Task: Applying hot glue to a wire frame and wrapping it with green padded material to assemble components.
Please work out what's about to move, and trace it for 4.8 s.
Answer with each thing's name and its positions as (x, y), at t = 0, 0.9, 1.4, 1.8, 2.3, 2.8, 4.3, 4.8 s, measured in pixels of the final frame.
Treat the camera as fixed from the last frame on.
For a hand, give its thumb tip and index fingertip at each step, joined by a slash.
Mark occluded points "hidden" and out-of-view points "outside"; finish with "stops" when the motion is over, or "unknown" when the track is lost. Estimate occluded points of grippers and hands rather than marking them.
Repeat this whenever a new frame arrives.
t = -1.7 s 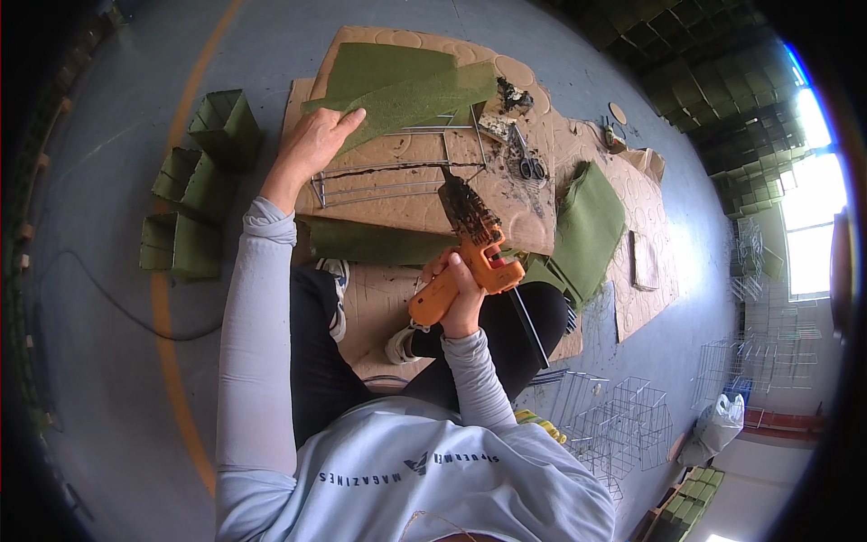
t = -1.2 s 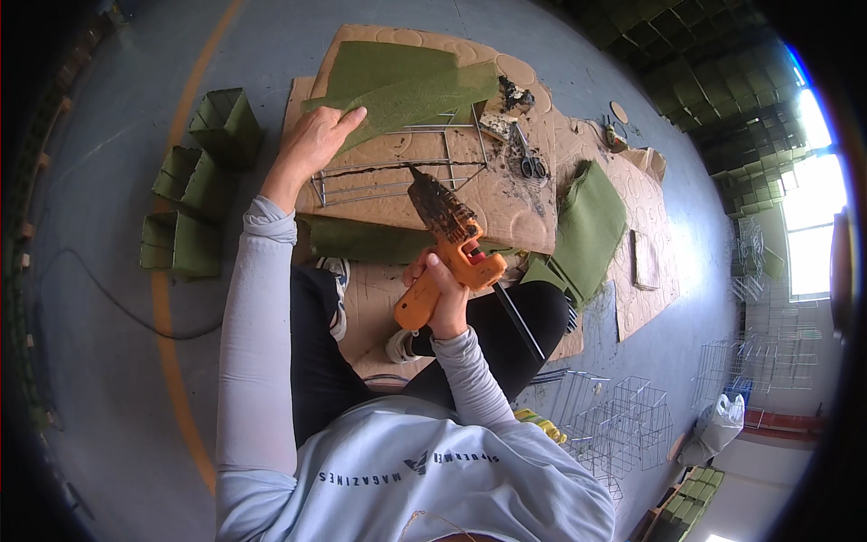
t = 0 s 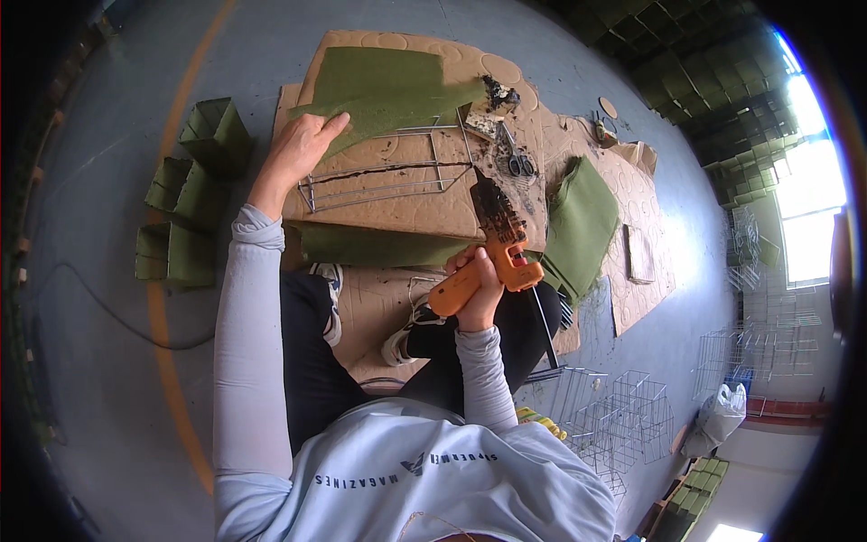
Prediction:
orange hot glue gun: (500, 247) (416, 250) (342, 249) (351, 251) (401, 246) (405, 247) (512, 158) (529, 163)
green fabric sheet: (387, 99) (382, 98) (380, 101) (379, 101) (383, 96) (381, 94) (393, 94) (373, 123)
rectangular metal wire frame: (387, 164) (387, 164) (387, 164) (387, 164) (387, 164) (387, 164) (397, 157) (358, 156)
left hand: (348, 114)/(310, 145) (349, 114)/(314, 144) (352, 116)/(316, 148) (351, 116)/(312, 145) (349, 116)/(315, 146) (348, 116)/(316, 146) (382, 147)/(377, 137) (357, 175)/(361, 160)
right hand: (480, 253)/(473, 254) (421, 270)/(413, 264) (344, 280)/(344, 272) (355, 274)/(353, 268) (393, 269)/(389, 265) (395, 266)/(391, 263) (496, 158)/(478, 159) (444, 181)/(442, 173)

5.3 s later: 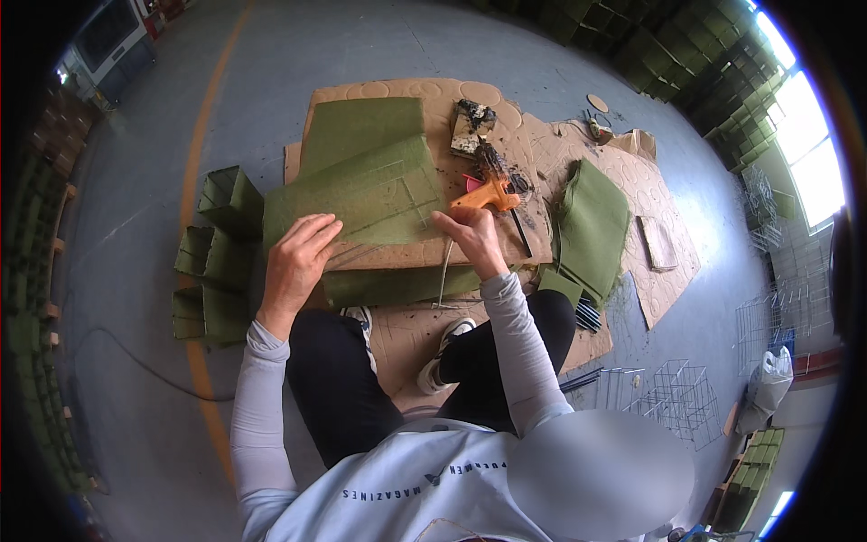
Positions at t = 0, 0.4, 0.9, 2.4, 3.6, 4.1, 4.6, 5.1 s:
green fabric sheet: (359, 183) (352, 138) (350, 161) (355, 187) stops
left hand: (328, 245)/(338, 224) (244, 157)/(254, 140) (265, 224)/(271, 205) (290, 277)/(291, 266) (291, 282)/(294, 271) stops
right hand: (440, 211)/(451, 227) (404, 100)/(413, 105) (421, 146)/(427, 151) (448, 189)/(449, 193) (451, 198)/(451, 199) stops

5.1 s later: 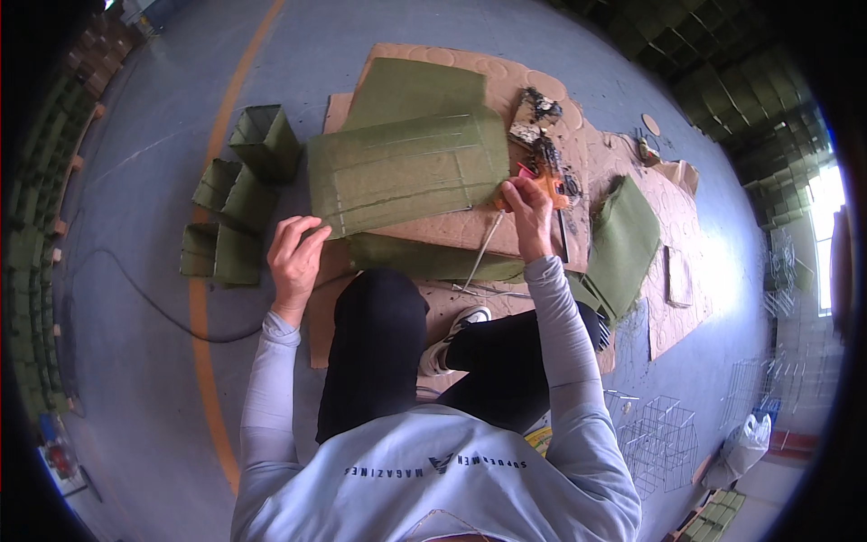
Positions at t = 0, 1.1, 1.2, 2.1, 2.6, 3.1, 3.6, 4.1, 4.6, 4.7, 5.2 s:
left hand: (321, 237)/(325, 228) (323, 239)/(329, 230) (326, 239)/(331, 230) (321, 238)/(327, 229) (347, 217)/(351, 194) (315, 180)/(313, 175) stops
right hand: (506, 184)/(503, 185) (510, 183)/(508, 185) (512, 183)/(510, 185) (412, 239)/(424, 191) (411, 235)/(425, 185) (501, 193)/(531, 170) (505, 199)/(512, 187) (507, 198)/(506, 195) (417, 237)/(414, 208) (394, 247)/(386, 216) (353, 258)/(329, 223)

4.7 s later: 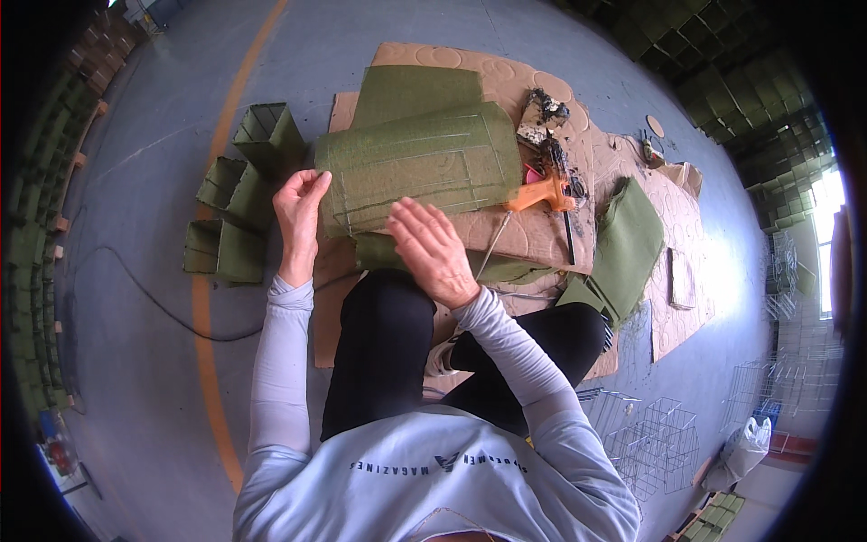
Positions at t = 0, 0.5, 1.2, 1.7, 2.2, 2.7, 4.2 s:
green fabric sheet: (417, 154) (418, 152) (417, 152) (419, 153) (425, 137) (421, 144) (416, 142)
left hand: (327, 174)/(324, 176) (324, 175)/(322, 174) (379, 235)/(351, 177) unknown
right hand: (402, 248)/(395, 216) (360, 258)/(336, 223) (410, 231)/(434, 170) (447, 214)/(472, 159) (415, 229)/(428, 170) (433, 221)/(445, 161) (424, 208)/(412, 181)

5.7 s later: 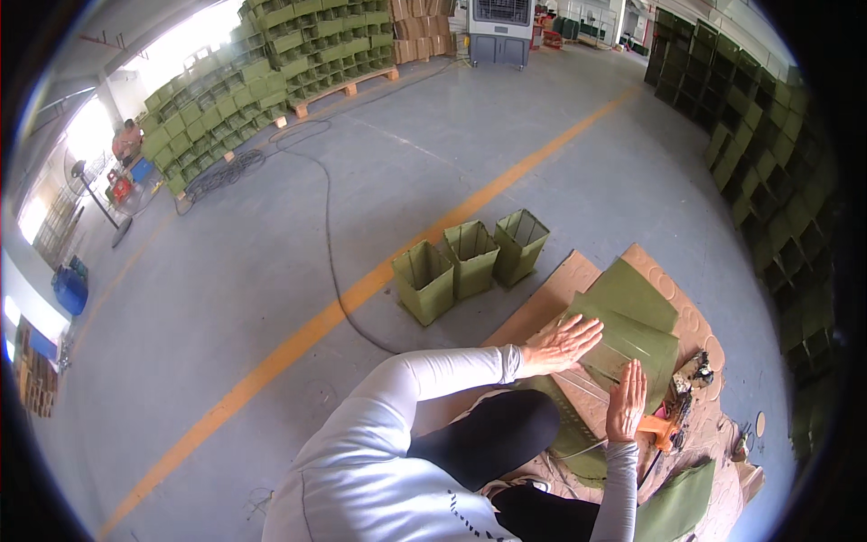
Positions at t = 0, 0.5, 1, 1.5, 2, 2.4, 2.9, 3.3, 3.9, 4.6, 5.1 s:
green fabric sheet: (620, 339) (619, 315) (625, 345) (608, 356) (599, 355) (587, 359) (586, 363) stops
rectangular metal wire frame: (600, 373) (611, 350) (612, 358) (612, 359) (606, 355) (604, 348) (594, 366) stops
left hand: (575, 371)/(601, 333) (596, 367)/(603, 336) (584, 326)/(582, 309) (594, 289)/(594, 279) (609, 280)/(606, 287) (596, 282)/(594, 285) (565, 292)/(564, 288) (563, 290)/(566, 290) (564, 302)/(566, 295) stops
right hand: (616, 389)/(630, 364) (641, 372)/(659, 353) (555, 385)/(575, 372) (610, 436)/(615, 432) (601, 396)/(601, 392) (647, 377)/(655, 370) (609, 413)/(612, 415) (615, 411)/(618, 407) (625, 411)/(623, 409) (639, 407)/(633, 408) (646, 401)/(638, 403)

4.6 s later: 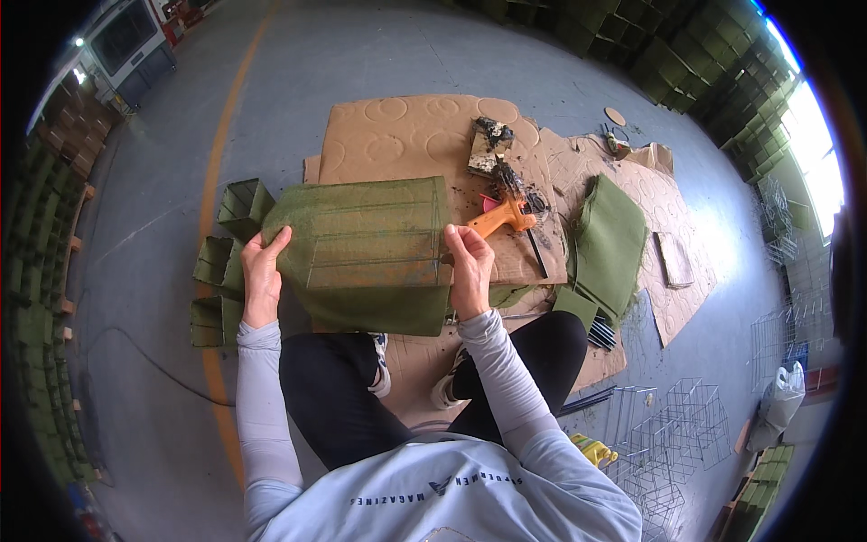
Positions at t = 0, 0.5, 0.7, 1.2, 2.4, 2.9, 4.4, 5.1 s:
green fabric sheet: (362, 251) (362, 248) (361, 251) (359, 248) (366, 230) (368, 219) stops
rectangular metal wire frame: (373, 240) (373, 239) (373, 241) (370, 241) (372, 215) (372, 202) stops
left hand: (286, 231)/(284, 222) (288, 233)/(286, 224) (288, 232)/(286, 224) (273, 228)/(281, 222) (286, 183)/(287, 179) (296, 188)/(294, 192) (303, 220)/(299, 222) (308, 222)/(306, 230)
right hand: (448, 228)/(445, 234) (448, 217)/(445, 225) (449, 228)/(447, 234) (445, 229)/(452, 232) (440, 177)/(445, 175) (440, 183)/(443, 182) (441, 208)/(445, 212) (437, 213)/(448, 223)

